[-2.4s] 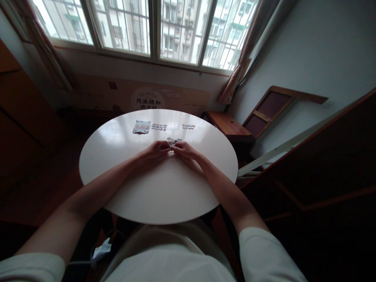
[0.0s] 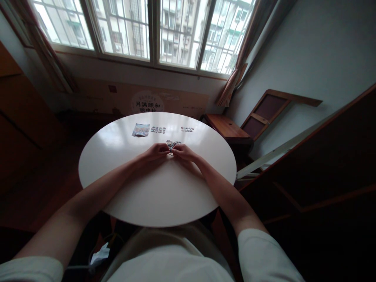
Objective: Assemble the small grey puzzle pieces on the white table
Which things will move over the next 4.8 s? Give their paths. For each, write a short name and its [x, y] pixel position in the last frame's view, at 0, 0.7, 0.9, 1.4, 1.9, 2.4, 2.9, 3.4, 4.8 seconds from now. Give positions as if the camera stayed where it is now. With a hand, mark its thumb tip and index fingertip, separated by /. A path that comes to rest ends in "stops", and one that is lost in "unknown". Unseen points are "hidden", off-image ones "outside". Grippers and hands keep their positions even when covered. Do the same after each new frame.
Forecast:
small grey puzzle piece: [170, 150] [170, 150] [170, 150] [170, 150] [168, 147] [159, 143] [155, 144] [156, 144] hidden
left hand: [170, 152]/[169, 153] [170, 153]/[168, 153] [170, 153]/[169, 153] [170, 153]/[168, 152] [168, 149]/[168, 150] [158, 144]/[157, 144] [149, 141]/[155, 140] [158, 144]/[158, 144] [164, 143]/[164, 138]

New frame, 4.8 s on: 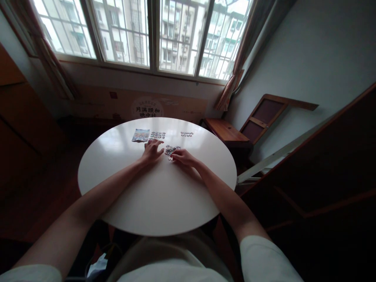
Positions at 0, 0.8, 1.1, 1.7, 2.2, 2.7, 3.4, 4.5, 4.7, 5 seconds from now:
left hand: [164, 148]/[164, 143] [166, 154]/[160, 159] [166, 153]/[167, 153] [170, 155]/[169, 154] [169, 154]/[169, 154] [169, 153]/[168, 155] [169, 152]/[167, 153] [170, 156]/[169, 156] stops
right hand: [171, 156]/[171, 157] [171, 160]/[172, 160] [171, 152]/[172, 154] [172, 153]/[173, 155] [172, 153]/[174, 155] [171, 152]/[173, 153] [172, 153]/[174, 151] [173, 156]/[174, 156] stops

